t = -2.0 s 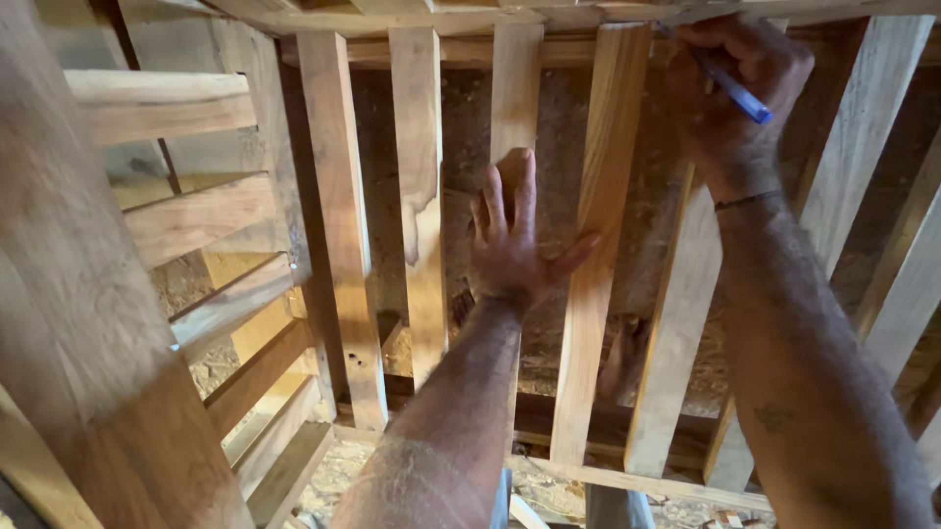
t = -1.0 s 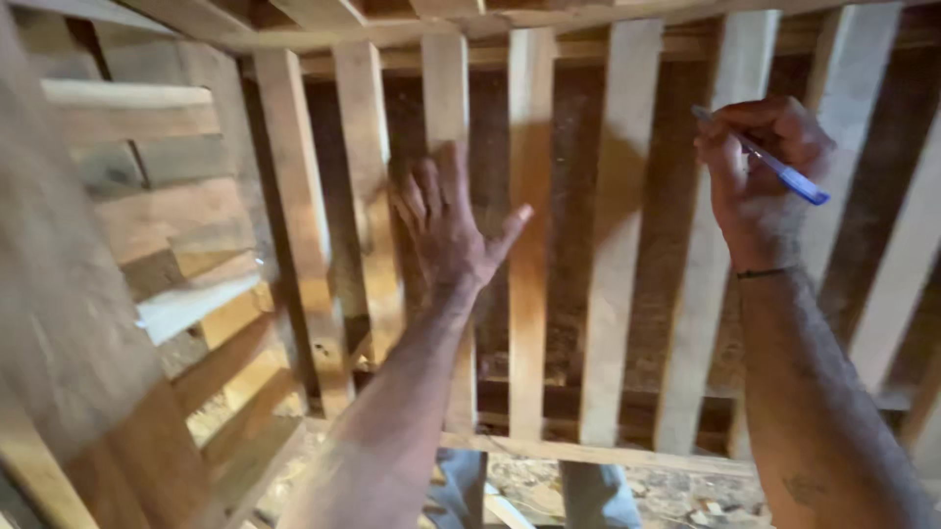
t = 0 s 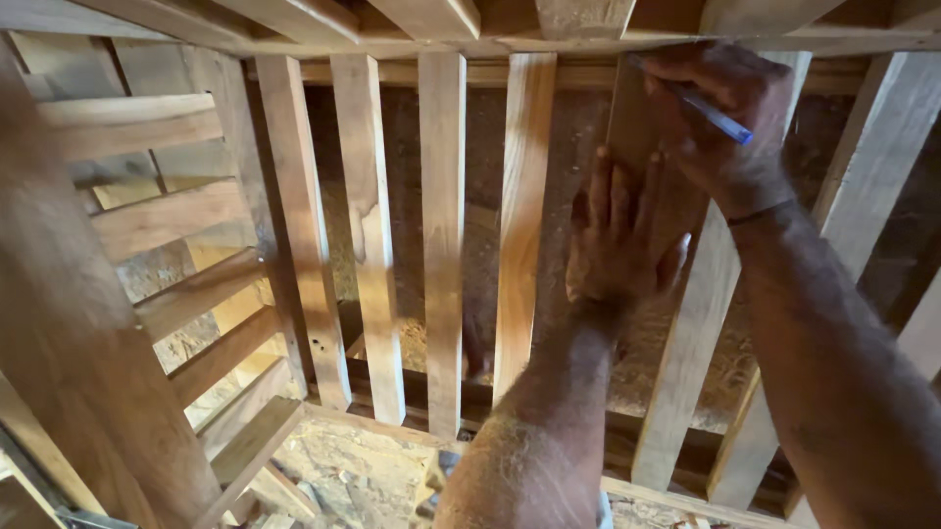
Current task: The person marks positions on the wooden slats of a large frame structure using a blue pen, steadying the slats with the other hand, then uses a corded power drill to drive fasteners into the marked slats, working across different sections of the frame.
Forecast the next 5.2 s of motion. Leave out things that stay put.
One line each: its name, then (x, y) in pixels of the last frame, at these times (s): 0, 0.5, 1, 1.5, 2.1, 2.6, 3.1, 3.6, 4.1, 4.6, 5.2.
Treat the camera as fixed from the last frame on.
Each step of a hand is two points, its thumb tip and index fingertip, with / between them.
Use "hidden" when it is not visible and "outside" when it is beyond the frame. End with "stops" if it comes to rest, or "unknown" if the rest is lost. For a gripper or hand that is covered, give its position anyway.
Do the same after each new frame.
blue pen: (703, 107) (685, 94) (680, 98) (680, 101) (767, 109) (752, 101) (756, 96) (767, 100) (899, 126) (863, 96) (860, 97)
left hand: (687, 234)/(653, 158) (677, 224)/(646, 146) (667, 232)/(639, 153) (669, 236)/(641, 159) (681, 230)/(649, 153) (685, 226)/(651, 152) (694, 221)/(656, 147) (698, 224)/(658, 147) (721, 263)/(655, 160) stops
right hand: (660, 85)/(656, 72) (646, 73)/(643, 59) (641, 80)/(634, 67) (645, 81)/(638, 68) (728, 83)/(709, 72) (719, 67)/(711, 59) (721, 66)/(717, 63) (739, 70)/(725, 63) (833, 101)/(827, 91) (825, 72)/(804, 58) (814, 67)/(808, 61)

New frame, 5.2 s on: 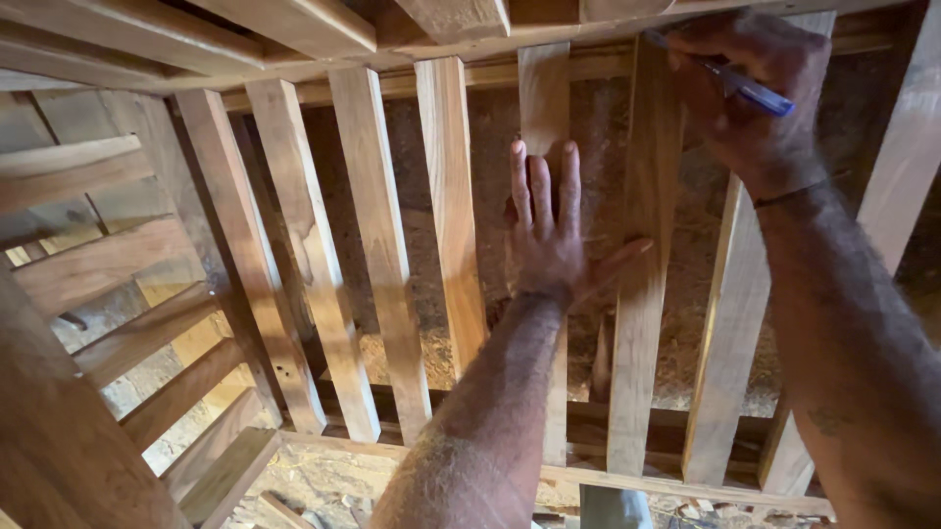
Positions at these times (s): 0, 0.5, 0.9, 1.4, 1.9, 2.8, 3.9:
blue pen: (738, 82) (728, 86) (759, 97) (794, 81) (803, 79) (933, 185) outside
left hand: (650, 250)/(563, 148) (649, 250)/(563, 147) (635, 238)/(562, 152) (626, 229)/(569, 146) (655, 246)/(571, 147) (652, 252)/(572, 150) (860, 275)/(866, 161)
right hand: (693, 57)/(684, 53) (686, 60)/(686, 57) (697, 64)/(695, 56) (757, 53)/(748, 52) (770, 46)/(752, 43) (881, 149)/(870, 153) (900, 48)/(903, 37)

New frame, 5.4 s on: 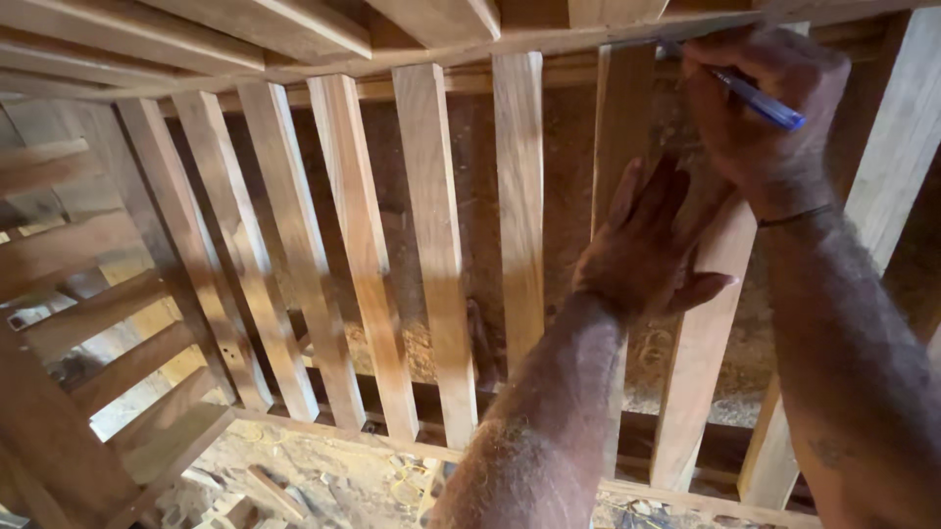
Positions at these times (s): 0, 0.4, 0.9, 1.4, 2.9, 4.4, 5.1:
blue pen: (744, 91) (704, 98) (674, 99) (678, 99) outside (929, 61) (925, 55)
right hand: (709, 60)/(705, 58) (649, 91)/(644, 72) (644, 75)/(625, 64) (646, 76)/(627, 68) (937, 49)/(927, 41) (857, 54)/(864, 45) (864, 51)/(857, 47)

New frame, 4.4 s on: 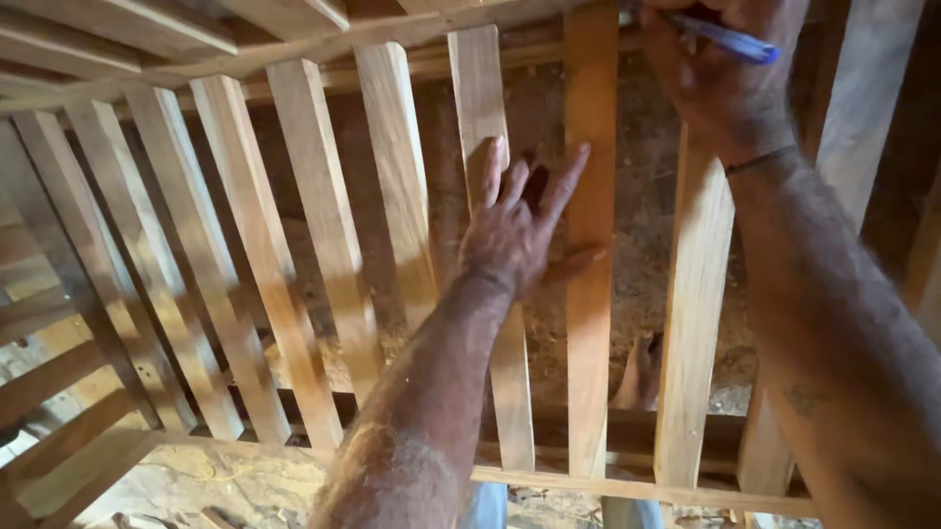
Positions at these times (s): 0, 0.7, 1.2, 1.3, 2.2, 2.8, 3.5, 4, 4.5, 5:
blue pen: (713, 32) (712, 28) (648, 54) (636, 60) (623, 65) (626, 63) (767, 101) outside outside (891, 15)
left hand: (607, 260)/(574, 143) (608, 254)/(573, 142) (596, 262)/(568, 159) (602, 251)/(582, 142) (601, 260)/(577, 156) (596, 260)/(575, 161) (604, 261)/(575, 149) (595, 252)/(574, 142) (712, 229)/(659, 129) (782, 195)/(754, 98)
right hand: (655, 29)/(664, 23) (661, 27)/(662, 26) (597, 33)/(601, 20) (584, 41)/(592, 23) (594, 34)/(580, 23) (595, 31)/(584, 22) (728, 32)/(729, 22) outside outside outside

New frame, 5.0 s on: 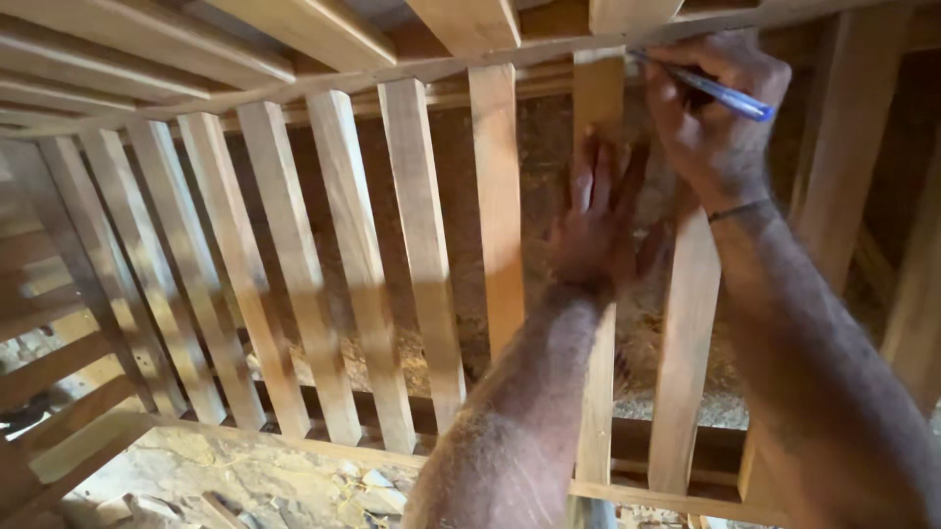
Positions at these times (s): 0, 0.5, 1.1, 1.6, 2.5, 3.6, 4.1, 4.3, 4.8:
blue pen: (710, 88) (699, 86) (697, 88) (707, 87) (627, 99) (721, 104) (756, 98) (744, 104) (739, 127)
left hand: (670, 225)/(638, 143) (666, 226)/(637, 160) (664, 227)/(634, 166) (660, 226)/(635, 168) (651, 236)/(633, 155) (663, 231)/(631, 169) (673, 259)/(629, 179) (676, 256)/(634, 181) (677, 259)/(636, 183)
right hand: (664, 71)/(660, 60) (663, 68)/(650, 53) (655, 67)/(650, 52) (660, 69)/(656, 55) (600, 75)/(594, 65) (671, 71)/(671, 58) (719, 67)/(715, 62) (716, 63)/(717, 47) (680, 115)/(723, 91)

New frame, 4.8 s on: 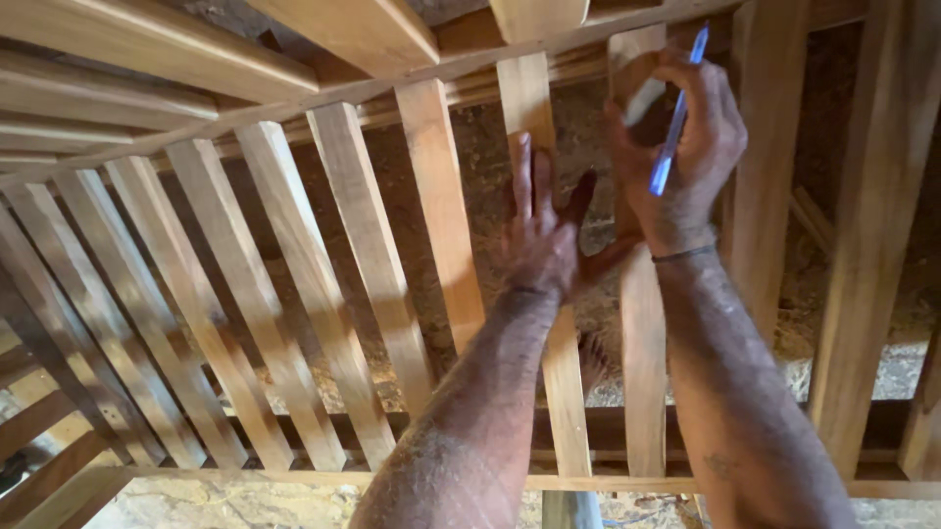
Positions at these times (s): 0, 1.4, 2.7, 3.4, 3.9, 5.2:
blue pen: (678, 115) (780, 386) outside (685, 495) (661, 493) (635, 493)
left hand: (638, 247)/(590, 176) (614, 205)/(574, 167) (464, 474)/(449, 441) (508, 427)/(508, 405) (485, 496)/(483, 495) (663, 269)/(586, 191)
right hand: (620, 107)/(657, 81) (758, 355)/(780, 339) outside (607, 484)/(660, 476) (631, 453)/(665, 456) (632, 506)/(630, 471)

